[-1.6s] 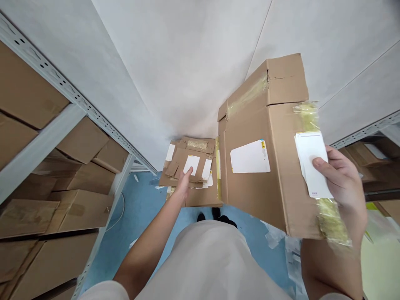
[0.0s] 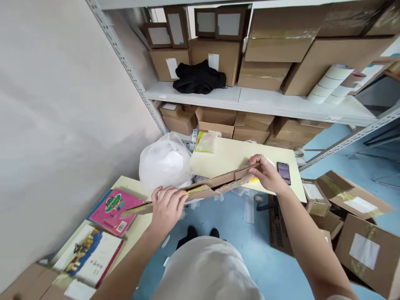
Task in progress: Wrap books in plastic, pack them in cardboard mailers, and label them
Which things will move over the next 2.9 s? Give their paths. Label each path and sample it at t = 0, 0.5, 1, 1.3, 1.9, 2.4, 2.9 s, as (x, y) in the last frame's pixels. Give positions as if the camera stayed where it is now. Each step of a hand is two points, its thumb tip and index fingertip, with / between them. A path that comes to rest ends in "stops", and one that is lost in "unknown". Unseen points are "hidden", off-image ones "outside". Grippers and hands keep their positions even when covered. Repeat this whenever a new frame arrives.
large cardboard box with white labels and yellow tape: (197, 190) (199, 154) (210, 139) (223, 137) (231, 135) (229, 139) (224, 145)
left hand: (183, 196)/(186, 195) (194, 157)/(197, 158) (211, 147)/(214, 149) (225, 146)/(228, 149) (237, 143)/(240, 146) (214, 135)/(202, 127) (202, 138)/(200, 142)
right hand: (249, 170)/(251, 166) (249, 138)/(255, 136) (251, 130)/(254, 129) (261, 129)/(262, 124) (257, 135)/(273, 118) (258, 139)/(273, 125) (253, 143)/(257, 127)

